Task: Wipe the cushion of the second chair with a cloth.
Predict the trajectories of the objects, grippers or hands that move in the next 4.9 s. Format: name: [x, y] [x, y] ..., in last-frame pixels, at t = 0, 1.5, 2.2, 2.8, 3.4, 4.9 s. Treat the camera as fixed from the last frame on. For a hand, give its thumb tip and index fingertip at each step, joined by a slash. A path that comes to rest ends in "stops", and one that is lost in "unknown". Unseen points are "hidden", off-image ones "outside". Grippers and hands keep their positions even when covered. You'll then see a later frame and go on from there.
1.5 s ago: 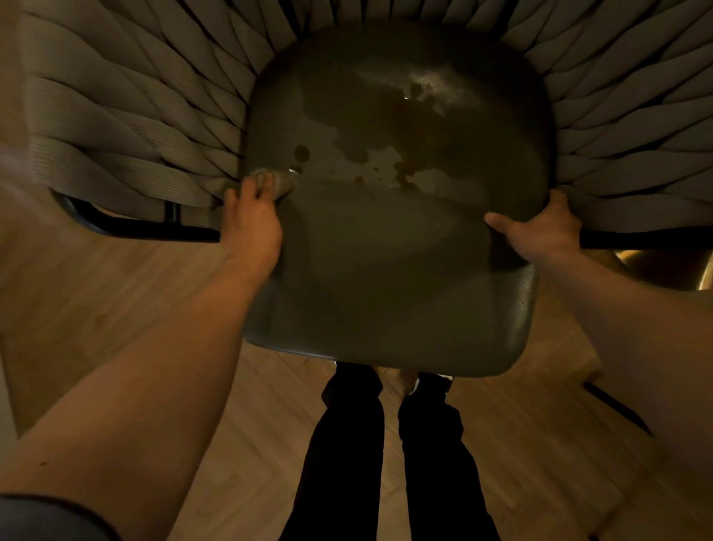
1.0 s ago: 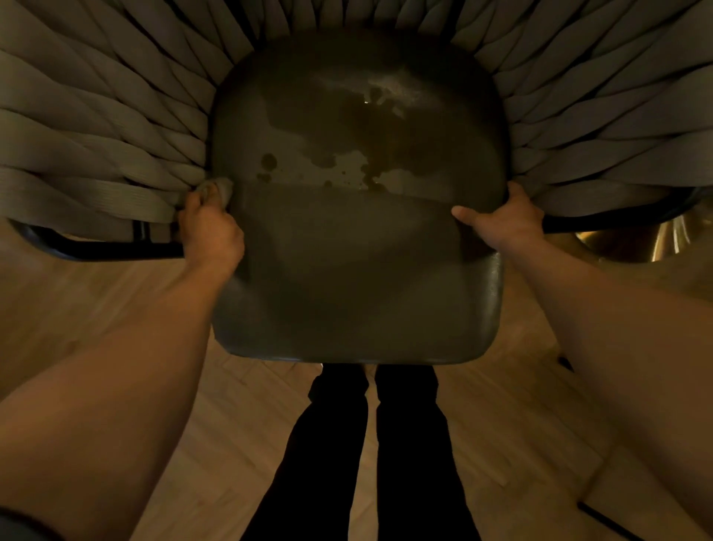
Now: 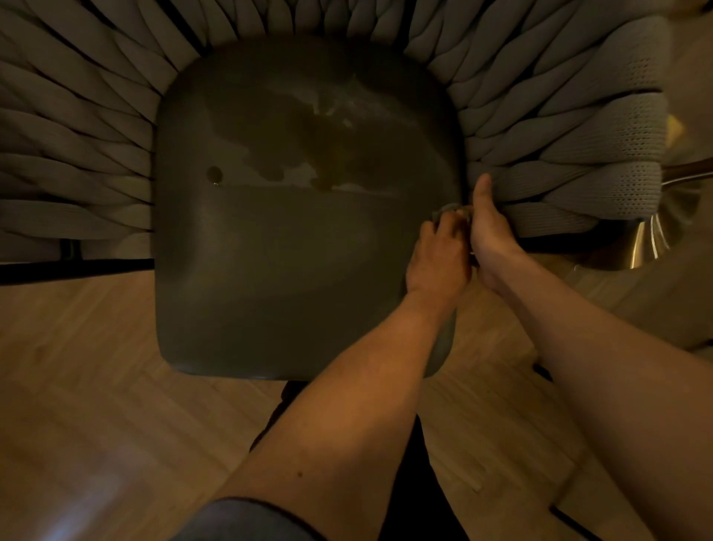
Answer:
small grey cloth: [450, 215] [164, 164] [362, 169] [432, 170] [284, 155] [396, 146]
left hand: [458, 250]/[461, 226] [171, 187]/[157, 160] [363, 194]/[360, 158] [433, 200]/[438, 173] [271, 179]/[277, 145] [390, 167]/[391, 131]
right hand: [477, 171]/[440, 214] [416, 170]/[450, 179] [470, 126]/[460, 175] [450, 154]/[442, 182] [397, 153]/[458, 136] [471, 98]/[462, 141]

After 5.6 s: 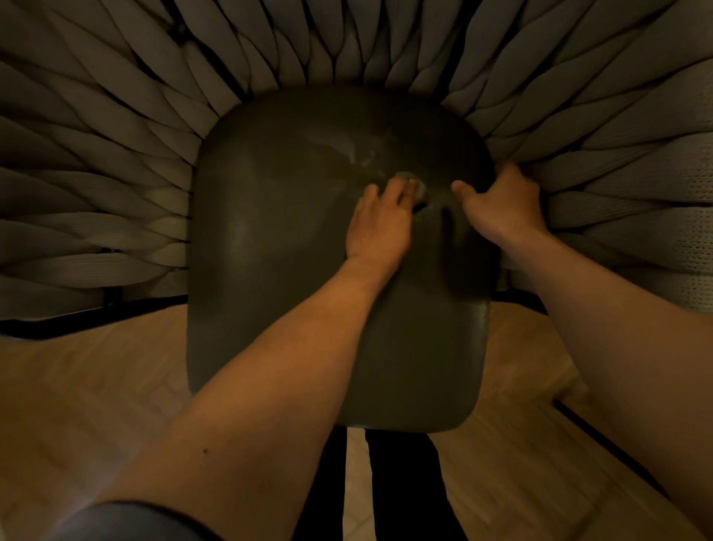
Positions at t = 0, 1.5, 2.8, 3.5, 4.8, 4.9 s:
small grey cloth: [411, 187] [321, 167] [375, 164] [239, 151] [469, 161] [464, 163]
left hand: [402, 205]/[409, 170] [325, 195]/[323, 160] [360, 188]/[371, 149] [246, 175]/[229, 141] [462, 192]/[479, 160] [454, 190]/[471, 160]
right hand: [457, 178]/[494, 162] [497, 141]/[484, 171] [438, 172]/[477, 143] [429, 179]/[488, 145] [479, 206]/[474, 182] [477, 200]/[478, 180]

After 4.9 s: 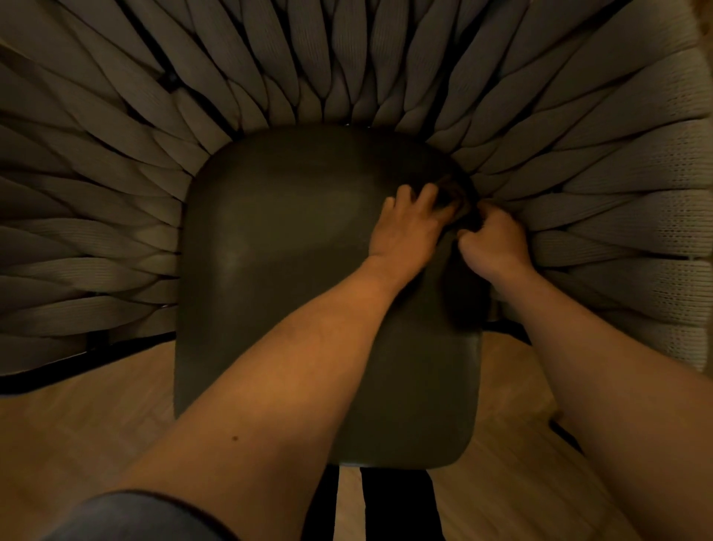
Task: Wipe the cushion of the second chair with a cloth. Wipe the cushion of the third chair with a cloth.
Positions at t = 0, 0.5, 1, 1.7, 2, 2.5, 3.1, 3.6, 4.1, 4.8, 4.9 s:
small grey cloth: [450, 197] [324, 172] [218, 164] [380, 153] [452, 164] [374, 134] [214, 157] [254, 352] outside outside outside
left hand: [442, 224]/[457, 194] [314, 196]/[326, 166] [211, 192]/[212, 155] [376, 179]/[391, 149] [457, 190]/[461, 159] [359, 158]/[375, 133] [213, 183]/[220, 153] [232, 357]/[244, 335] outside outside outside
right hand: [464, 233]/[465, 212] [414, 198]/[459, 161] [413, 199]/[462, 165] [427, 177]/[465, 162] [449, 169]/[459, 169] [394, 213]/[456, 157] [395, 221]/[463, 167] [390, 348]/[416, 315] outside outside outside

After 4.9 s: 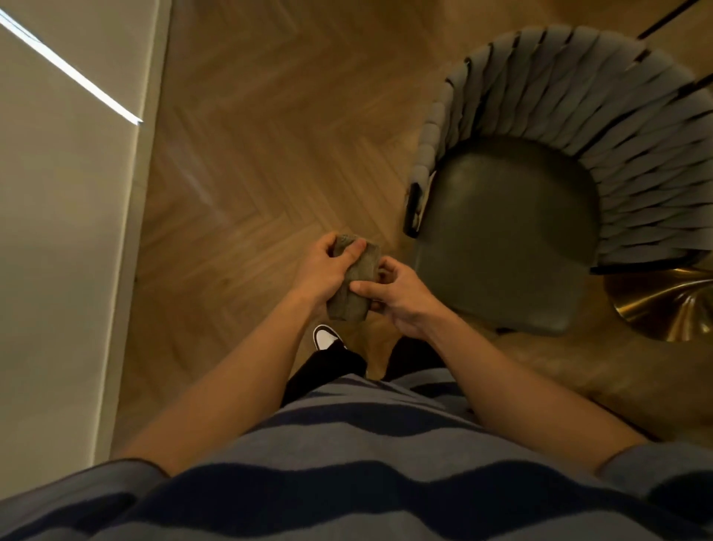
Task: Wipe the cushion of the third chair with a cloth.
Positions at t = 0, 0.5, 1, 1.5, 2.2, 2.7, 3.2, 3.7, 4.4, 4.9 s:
small grey cloth: [353, 278] [337, 189] [388, 92] outside outside outside outside outside outside outside
left hand: [362, 241]/[359, 249] [351, 150]/[335, 159] [403, 58]/[391, 63] outside outside outside outside outside outside outside
right hand: [349, 289]/[353, 269] [339, 195]/[341, 180] [390, 101]/[394, 87] outside outside outside outside outside outside outside

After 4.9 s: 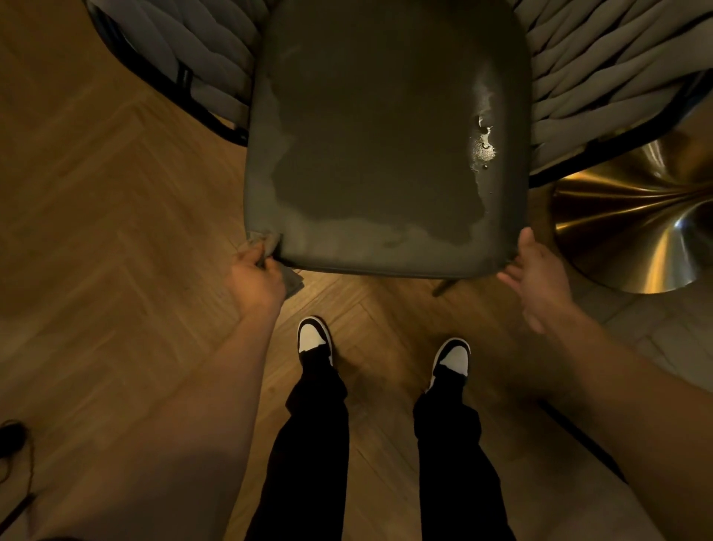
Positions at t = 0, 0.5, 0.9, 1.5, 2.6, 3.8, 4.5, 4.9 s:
small grey cloth: [272, 255] [431, 263] [515, 257] [395, 250] [245, 230] [492, 237] [432, 223] [306, 213]
left hand: [265, 258]/[262, 244] [430, 280]/[428, 262] [513, 277]/[515, 262] [389, 268]/[393, 253] [242, 240]/[244, 228] [491, 252]/[496, 234] [416, 244]/[432, 207] [291, 240]/[300, 206]
right hand: [523, 231]/[513, 234] [536, 234]/[511, 238] [542, 242]/[513, 252] [482, 239]/[504, 226] [487, 235]/[509, 227] [536, 211]/[505, 231] [506, 226]/[513, 219] [482, 228]/[509, 216]

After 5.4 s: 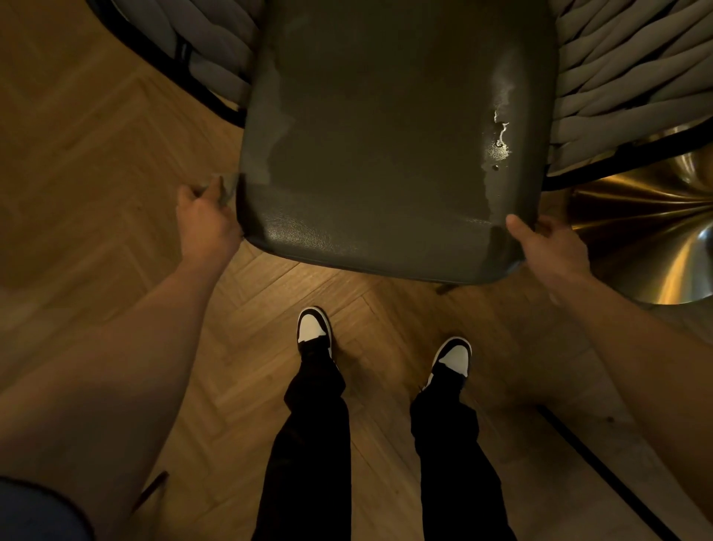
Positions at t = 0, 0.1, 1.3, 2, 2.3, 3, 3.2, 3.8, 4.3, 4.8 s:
small grey cloth: [223, 190] [242, 186] [520, 213] [335, 179] [263, 177] [281, 163] [358, 168] [533, 183] [452, 167] [283, 148]
left hand: [220, 207]/[218, 180] [238, 204]/[240, 183] [525, 244]/[536, 213] [321, 204]/[329, 162] [253, 206]/[252, 163] [285, 181]/[283, 156] [356, 196]/[359, 162] [543, 215]/[551, 184] [437, 184]/[454, 148] [268, 170]/[274, 133]
right hand: [511, 216]/[525, 216] [526, 200]/[526, 216] [573, 214]/[532, 226] [492, 196]/[522, 196] [490, 200]/[523, 198] [567, 154]/[536, 195] [581, 148]/[533, 192] [579, 166]/[529, 197] [516, 175]/[531, 177] [486, 175]/[535, 164]

